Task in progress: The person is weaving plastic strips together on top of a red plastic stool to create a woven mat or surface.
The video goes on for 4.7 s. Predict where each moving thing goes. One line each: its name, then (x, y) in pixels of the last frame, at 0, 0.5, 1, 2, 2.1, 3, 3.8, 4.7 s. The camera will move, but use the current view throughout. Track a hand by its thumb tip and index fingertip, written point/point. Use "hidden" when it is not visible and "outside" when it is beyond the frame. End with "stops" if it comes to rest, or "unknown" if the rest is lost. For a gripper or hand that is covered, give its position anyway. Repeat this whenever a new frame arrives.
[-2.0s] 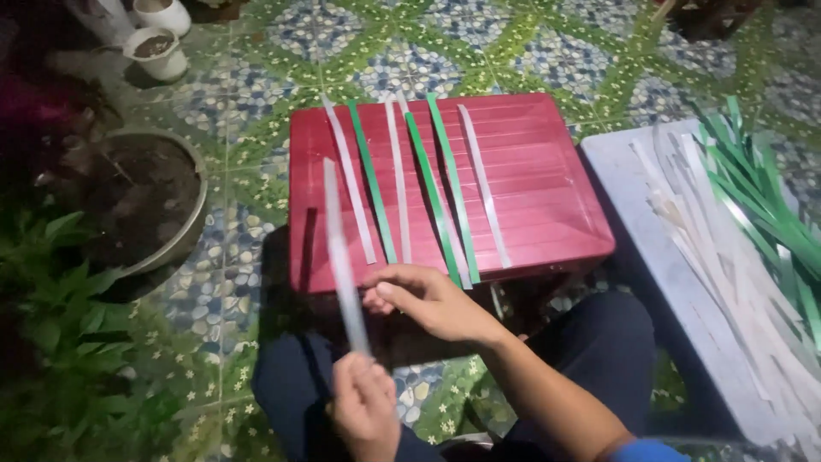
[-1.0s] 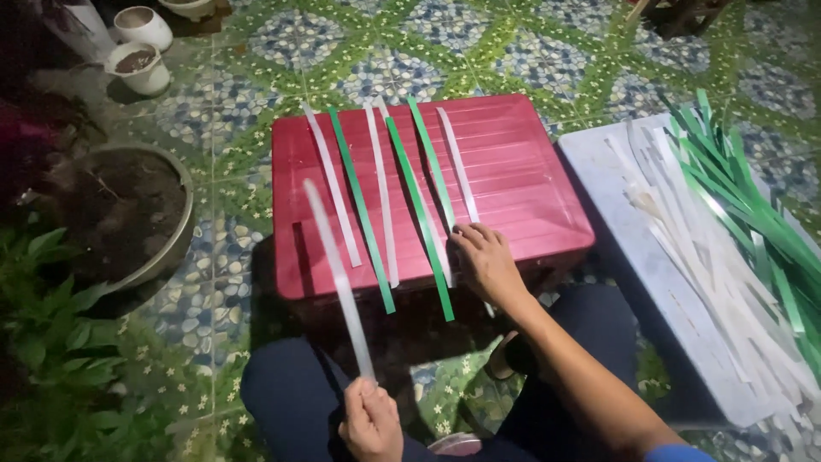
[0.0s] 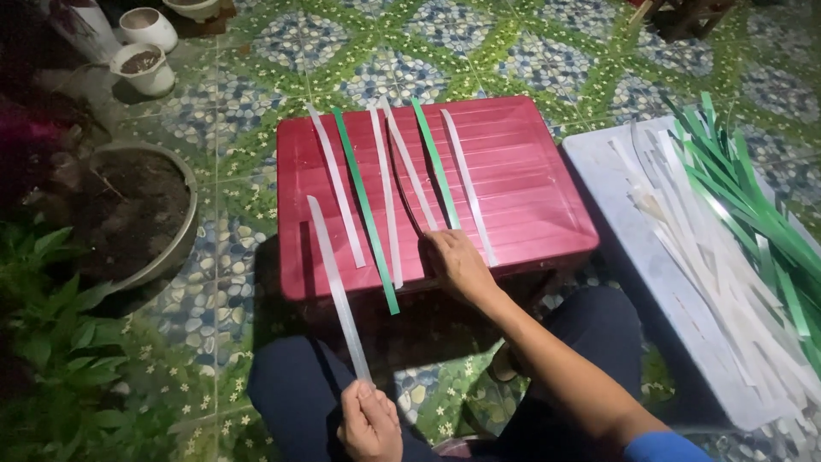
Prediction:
translucent white plastic strip: (350, 327) (345, 326) (340, 327) (335, 333) stops
left hand: (365, 388)/(380, 387) (364, 390)/(378, 393) (359, 393)/(373, 395) (356, 397)/(371, 397) (355, 396)/(371, 400) (354, 399)/(369, 401) stops
right hand: (449, 257)/(425, 230) (430, 245)/(423, 228) (427, 242)/(427, 236) (425, 231)/(413, 224) (418, 225)/(413, 224) (444, 234)/(437, 229) (452, 244)/(456, 252) (457, 227)/(467, 226)

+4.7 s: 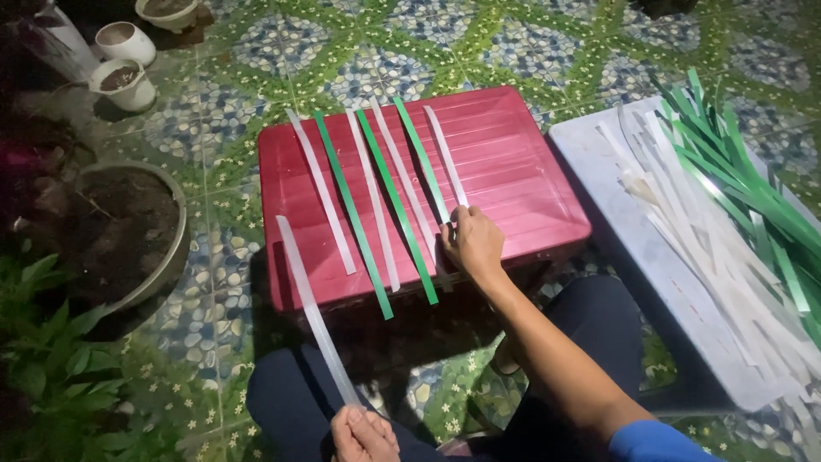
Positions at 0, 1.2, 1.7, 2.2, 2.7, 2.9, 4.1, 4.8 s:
translucent white plastic strip: (327, 346) (326, 347) (326, 347) (336, 341) (510, 236) (584, 217) (582, 223) (566, 212)
left hand: (352, 410)/(364, 406) (354, 410)/(366, 408) (353, 412)/(369, 413) (360, 407)/(373, 403) (474, 366)/(476, 354) (484, 344)/(485, 334) (451, 221)/(438, 196) (452, 220)/(438, 196)
right hand: (447, 225)/(457, 223) (427, 234)/(443, 252) (412, 233)/(424, 239) (403, 252)/(403, 259) (511, 237)/(479, 236) (573, 200)/(556, 188) (558, 215)/(549, 206) (542, 205)/(530, 197)

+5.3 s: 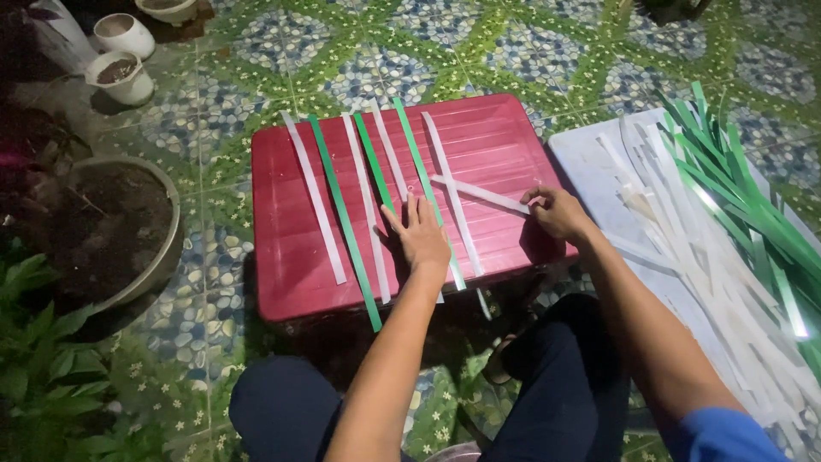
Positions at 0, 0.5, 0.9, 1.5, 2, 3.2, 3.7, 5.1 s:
translucent white plastic strip: (554, 218) (543, 211) (533, 206) (533, 200) (518, 205) (520, 209) (513, 195) (510, 184)
right hand: (532, 208)/(523, 202) (516, 205)/(506, 197) (505, 202)/(494, 196) (505, 199)/(494, 192) (489, 200)/(481, 195) (490, 202)/(480, 196) (483, 188)/(475, 184) (483, 181)/(475, 179)

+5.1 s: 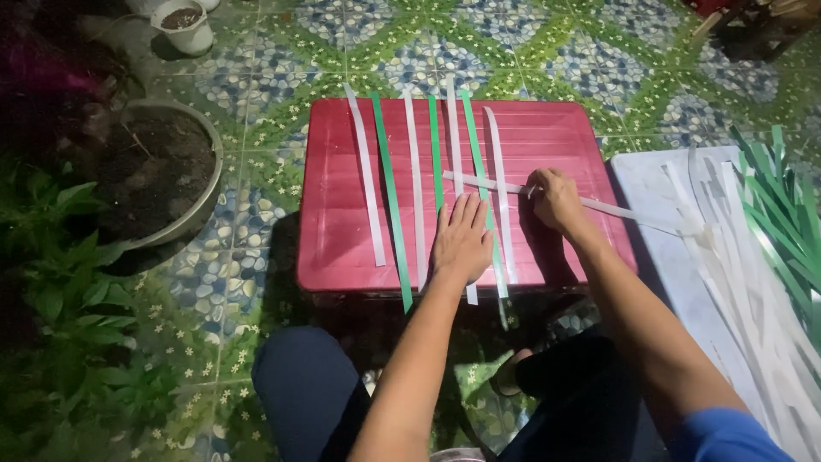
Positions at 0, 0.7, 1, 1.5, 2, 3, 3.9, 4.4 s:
translucent white plastic strip: (564, 198) (562, 196) (563, 200) (556, 214) (559, 216) (553, 195) (552, 189) (547, 187)
right hand: (536, 189)/(529, 186) (534, 188)/(525, 184) (527, 187)/(523, 180) (466, 161)/(462, 158) (555, 211)/(550, 208) (544, 184)/(538, 182) (541, 185)/(534, 173) (543, 186)/(531, 174)

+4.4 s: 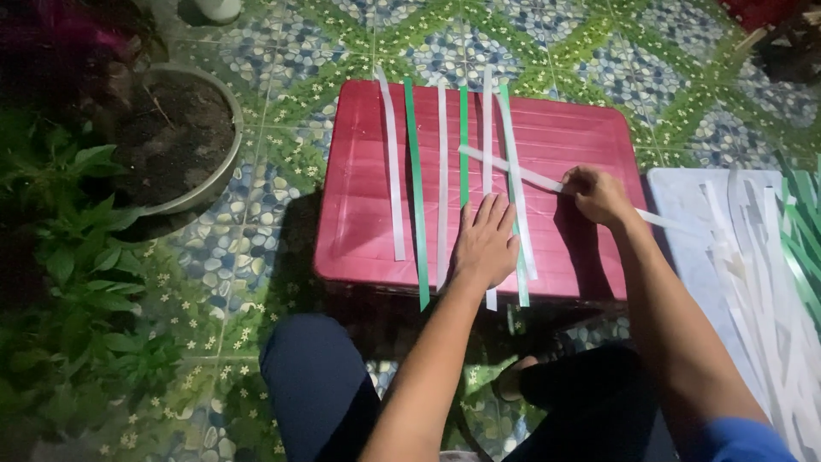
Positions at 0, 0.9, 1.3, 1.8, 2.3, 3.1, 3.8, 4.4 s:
translucent white plastic strip: (580, 195) (578, 204) (587, 205) (581, 203) (575, 204) (573, 201) (552, 199) (552, 199)
translucent white plastic strip: (444, 186) (444, 186) (444, 186) (444, 186) (444, 186) (444, 186) (436, 166) (433, 177)
left hand: (518, 237)/(514, 206) (511, 226)/(492, 188) (509, 201)/(473, 167) (494, 228)/(469, 199) (495, 228)/(471, 198) (491, 227)/(470, 198) (485, 230)/(461, 197) (483, 233)/(463, 198)
right hand: (573, 194)/(562, 179) (569, 198)/(557, 194) (567, 195)/(556, 190) (568, 196)/(553, 193) (569, 198)/(554, 194) (515, 193)/(506, 176) (435, 174)/(448, 141) (430, 171)/(436, 168)

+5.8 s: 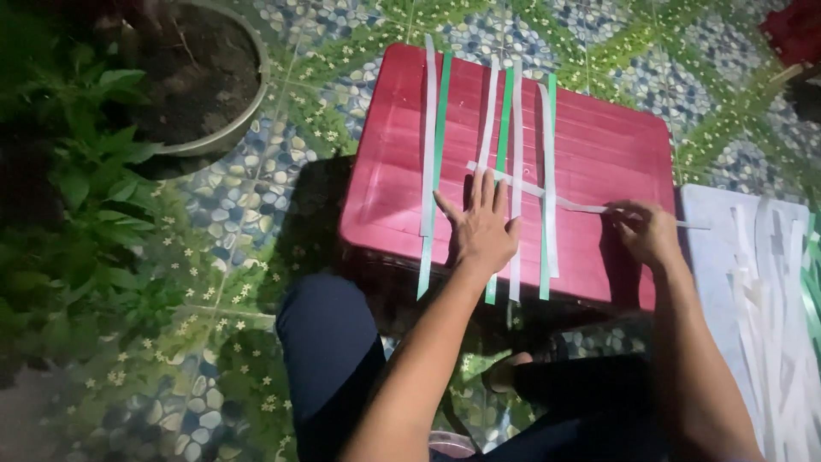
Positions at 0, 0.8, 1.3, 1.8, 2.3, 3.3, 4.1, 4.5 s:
translucent white plastic strip: (590, 209) (578, 192) (579, 187) (571, 182) (564, 175) (536, 147) (535, 146) (530, 145)
right hand: (617, 223)/(607, 210) (603, 199)/(592, 192) (498, 168)/(493, 148) (461, 172)/(463, 165) (452, 170)/(449, 167) (441, 169)/(425, 156) (448, 170)/(424, 155) (433, 169)/(419, 155)

